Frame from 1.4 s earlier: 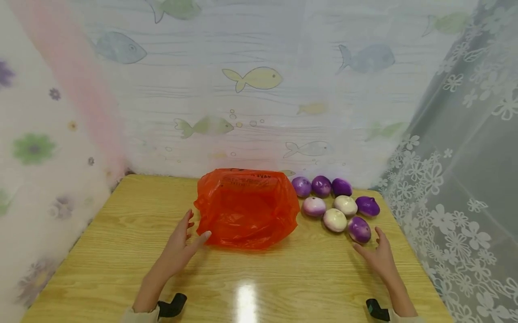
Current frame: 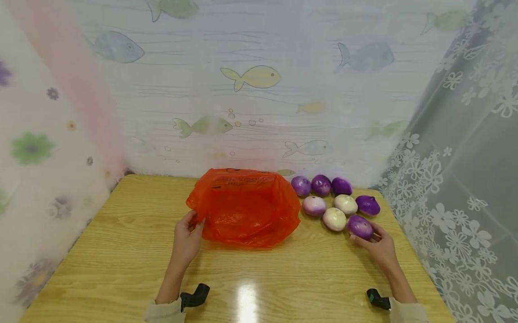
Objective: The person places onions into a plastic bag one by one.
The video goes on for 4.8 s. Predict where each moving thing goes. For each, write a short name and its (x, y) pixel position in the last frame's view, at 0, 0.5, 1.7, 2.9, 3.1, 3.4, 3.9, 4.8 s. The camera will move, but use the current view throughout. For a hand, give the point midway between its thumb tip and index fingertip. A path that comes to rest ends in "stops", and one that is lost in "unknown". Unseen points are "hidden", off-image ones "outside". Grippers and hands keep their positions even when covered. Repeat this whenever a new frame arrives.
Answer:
purple onion: (360, 228) (361, 231) (311, 240) (249, 218) (244, 211) (236, 205) (230, 198) (224, 191)
right hand: (358, 228) (358, 230) (312, 241) (248, 218) (242, 211) (235, 205) (226, 197) (218, 189)

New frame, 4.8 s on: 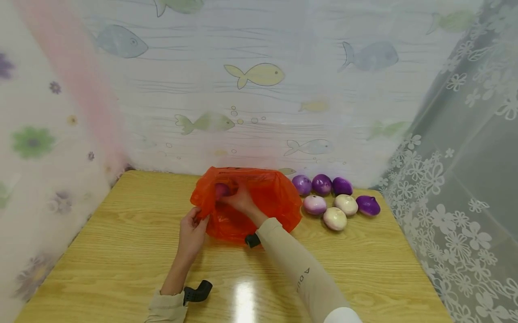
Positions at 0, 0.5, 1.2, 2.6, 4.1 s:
right hand: (219, 186) (226, 187) (227, 200) (341, 218) (334, 217)

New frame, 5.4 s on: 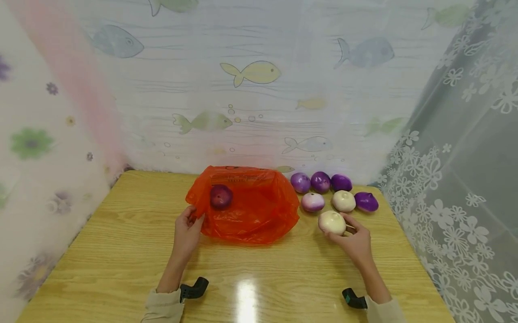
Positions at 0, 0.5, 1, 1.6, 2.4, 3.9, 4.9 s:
white onion: (332, 224) (320, 230) (295, 239) (261, 233) (243, 204) (240, 181) (247, 189)
right hand: (331, 222) (320, 230) (295, 238) (260, 233) (241, 202) (240, 178) (237, 186)

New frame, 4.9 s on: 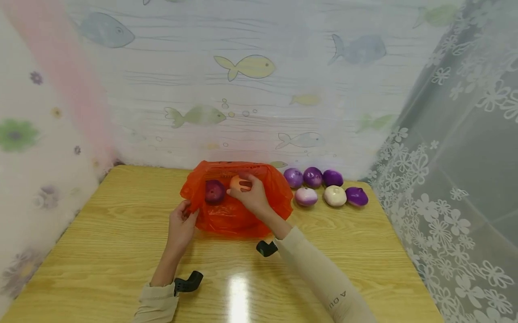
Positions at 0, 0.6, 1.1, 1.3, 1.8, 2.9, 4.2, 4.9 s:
pale pink and purple onion: (306, 196) (306, 196) (306, 196) (306, 196) (306, 196) (305, 197) (307, 203) (307, 212)
right hand: (231, 182) (255, 183) (301, 177) (308, 182) (314, 191) (305, 196) (307, 203) (307, 212)

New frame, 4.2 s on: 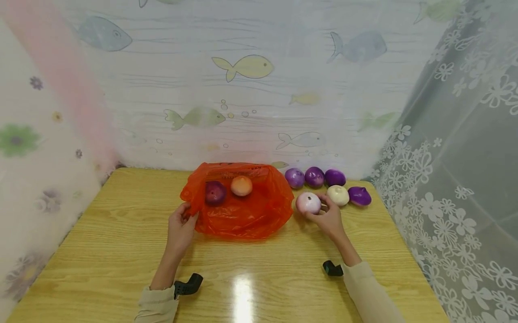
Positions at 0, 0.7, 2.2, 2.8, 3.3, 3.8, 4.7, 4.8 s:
pale pink and purple onion: (308, 204) (308, 213) (246, 209) (238, 195) (236, 186) (232, 177) (222, 178) (222, 178)
right hand: (308, 203) (308, 212) (245, 209) (239, 193) (234, 184) (229, 176) (231, 179) (231, 179)

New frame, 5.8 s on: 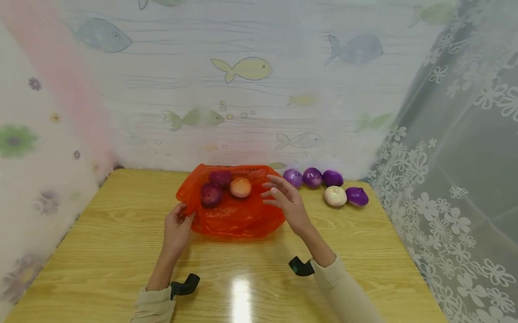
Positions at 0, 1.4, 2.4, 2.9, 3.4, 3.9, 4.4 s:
dark purple pointed onion: (357, 196) (357, 196) (357, 195) (357, 195) (360, 199) (362, 203) (354, 208)
right hand: (267, 182) (366, 202) (362, 196) (359, 195) (361, 197) (360, 201) (353, 208)

